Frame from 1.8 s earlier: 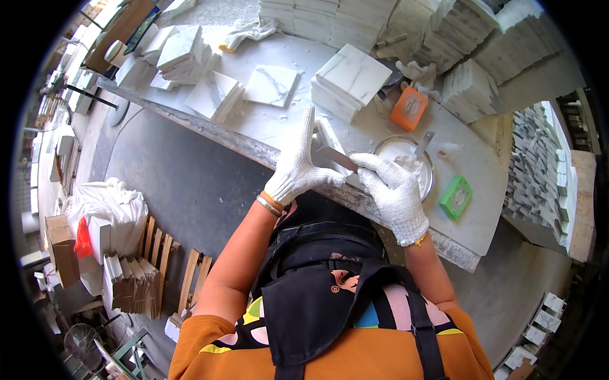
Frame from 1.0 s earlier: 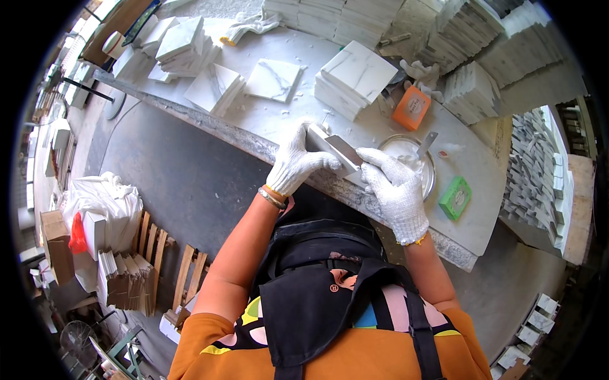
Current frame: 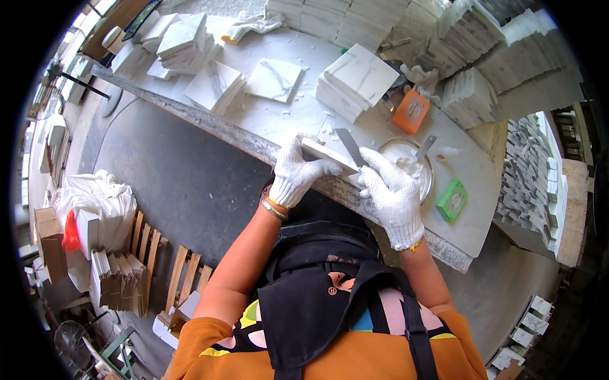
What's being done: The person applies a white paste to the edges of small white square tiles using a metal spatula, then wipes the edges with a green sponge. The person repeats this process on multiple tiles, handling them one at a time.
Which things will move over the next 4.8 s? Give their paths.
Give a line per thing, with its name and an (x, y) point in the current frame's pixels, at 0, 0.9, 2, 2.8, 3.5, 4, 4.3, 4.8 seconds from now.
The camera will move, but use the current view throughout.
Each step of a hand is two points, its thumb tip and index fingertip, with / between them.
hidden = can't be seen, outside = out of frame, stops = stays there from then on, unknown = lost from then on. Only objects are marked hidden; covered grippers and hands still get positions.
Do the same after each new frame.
white marble square tile: (329, 157) (331, 159) (290, 176) (326, 184) (322, 151) (324, 147) stops
metal spatula: (352, 149) (364, 145) (352, 167) (359, 157) (366, 149) (358, 133) (330, 142) (336, 150)
left hand: (334, 166)/(318, 142) (335, 168)/(319, 145) (273, 166)/(283, 149) (301, 196)/(327, 176) (314, 154)/(321, 140) (322, 155)/(322, 135) (323, 151)/(323, 132) (317, 147)/(320, 131)
right hand: (367, 171)/(364, 152) (379, 173)/(380, 153) (369, 192)/(365, 175) (338, 186)/(333, 175) (375, 159)/(374, 148) (381, 140)/(374, 124) (356, 141)/(345, 128) (356, 148)/(348, 136)

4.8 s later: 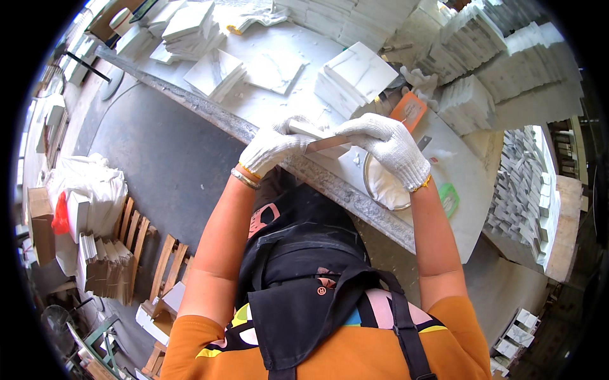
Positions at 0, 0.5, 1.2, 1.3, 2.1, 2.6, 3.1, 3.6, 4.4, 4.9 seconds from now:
white marble square tile: (321, 139) (319, 139) (318, 153) (319, 157) (326, 224) (340, 217) (341, 221) (337, 218) (325, 223) (315, 221)
metal spatula: (330, 143) (331, 141) (412, 183) (411, 187) (420, 217) stops
green sponge block: (448, 199) (448, 199) (448, 199) (448, 199) (448, 199) (448, 199) (448, 199) (450, 208) (377, 203) (374, 207)
left hand: (312, 140)/(316, 125) (313, 140)/(317, 123) (312, 145)/(314, 131) (309, 145)/(315, 133) (351, 213)/(361, 211) (332, 217)/(335, 195) (329, 216)/(332, 197) (327, 214)/(330, 196) (316, 221)/(323, 192) (304, 221)/(312, 191)
right hand: (350, 142)/(343, 130) (356, 152)/(348, 137) (424, 192)/(426, 184) (419, 195)/(421, 187) (349, 221)/(352, 204) (379, 198)/(371, 193) (440, 196)/(461, 186) (443, 214)/(462, 195) (369, 235)/(391, 193) (365, 237)/(381, 202)

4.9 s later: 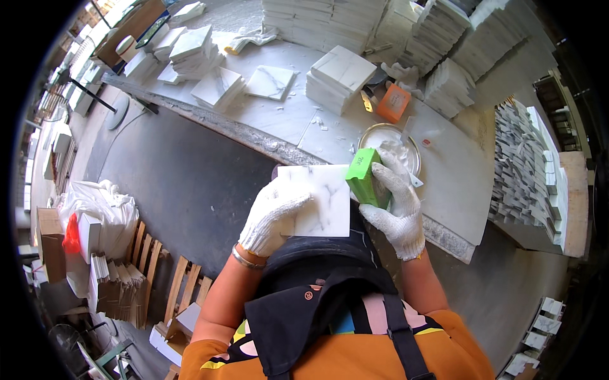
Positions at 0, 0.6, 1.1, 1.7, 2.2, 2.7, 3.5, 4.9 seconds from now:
white marble square tile: (315, 200) (309, 204) (330, 213) (313, 208) (319, 212) (302, 187) (295, 194) (289, 195)
green sponge block: (367, 178) (371, 182) (374, 195) (369, 177) (374, 184) (362, 184) (355, 191) (332, 197)
left hand: (304, 199)/(310, 175) (298, 201)/(303, 180) (317, 206)/(324, 186) (305, 205)/(310, 183) (308, 206)/(314, 187) (286, 190)/(303, 164) (282, 192)/(289, 175) (283, 190)/(291, 172)
right hand: (366, 212)/(373, 172) (365, 217)/(376, 176) (374, 225)/(388, 186) (365, 209)/(375, 174) (396, 204)/(377, 150) (381, 205)/(369, 154) (353, 224)/(358, 172) (338, 229)/(337, 193)

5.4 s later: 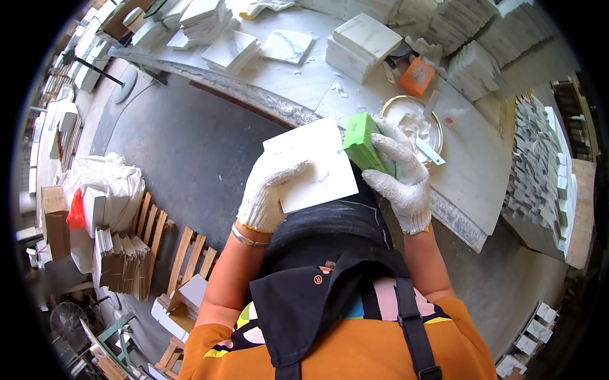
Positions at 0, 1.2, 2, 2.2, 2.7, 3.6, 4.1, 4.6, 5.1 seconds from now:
white marble square tile: (310, 164) (329, 149) (336, 159) (339, 158) (348, 158) (496, 63) (487, 61) (484, 60) (480, 58)
green sponge block: (366, 145) hidden (458, 162) stops
left hand: (303, 159)/(314, 136) (287, 123)/(327, 122) (266, 129)/(332, 135) (276, 128)/(335, 133) (300, 136)/(337, 138) (298, 155)/(312, 151) (292, 150)/(307, 147) (289, 151)/(303, 148) (283, 154)/(296, 151)
right hand: (363, 184)/(372, 141) (438, 156)/(442, 139) (372, 165)/(365, 150) (374, 167)/(367, 149) (380, 169)/(374, 152) (511, 77)/(506, 74) (502, 72)/(497, 72) (468, 58)/(487, 53) (467, 55)/(481, 51)

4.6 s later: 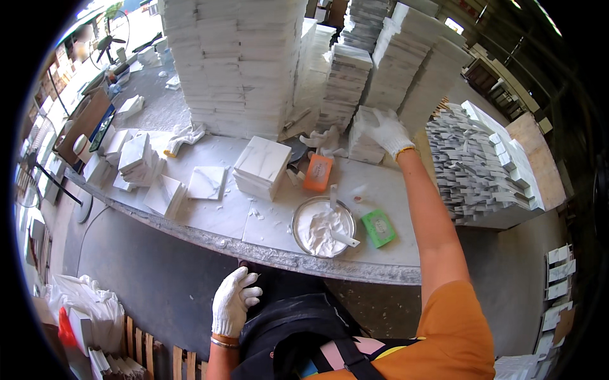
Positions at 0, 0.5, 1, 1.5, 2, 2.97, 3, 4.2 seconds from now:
white marble square tile: (263, 158) (263, 158) (263, 158) (263, 158) (263, 158) (263, 158) (263, 158) (274, 237)
left hand: (232, 278)/(244, 271) (229, 282)/(239, 274) (227, 281)/(239, 272) (200, 282)/(209, 270) (164, 281)/(172, 263) (218, 235)/(225, 227) (219, 235)/(227, 227) (229, 238)/(250, 224)
right hand: (359, 128)/(377, 108) (359, 123)/(373, 109) (402, 119)/(403, 119) (427, 185)/(425, 180) (426, 188)/(425, 181) (264, 181)/(270, 137) (264, 182)/(270, 139) (303, 251)/(296, 203)

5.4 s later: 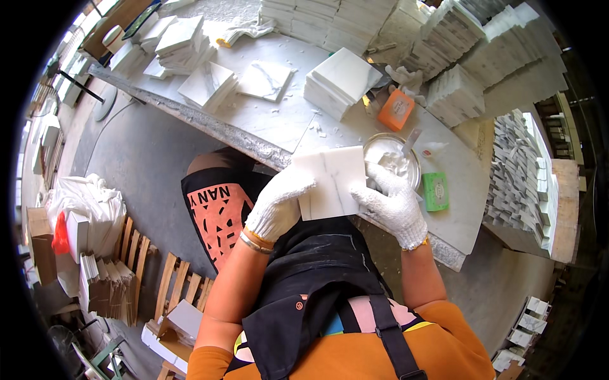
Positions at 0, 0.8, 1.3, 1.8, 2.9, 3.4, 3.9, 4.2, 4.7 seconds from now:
white marble square tile: (330, 182) (342, 193) (338, 194) (338, 192) (347, 190) stops
metal spatula: hidden hidden hidden hidden (405, 189) (403, 186) (404, 169) (398, 171) (407, 171)
left hand: (310, 181)/(322, 158) (332, 193)/(341, 166) (324, 187)/(333, 165) (334, 187)/(338, 163) (350, 178)/(348, 163) stops
right hand: (354, 192)/(358, 165) (364, 158)/(362, 136) (394, 167)/(395, 143) (411, 179)/(409, 162) (412, 193)/(416, 181) (411, 195)/(412, 183) (419, 182)/(417, 173) (414, 181)/(410, 172) (424, 183)/(421, 171)

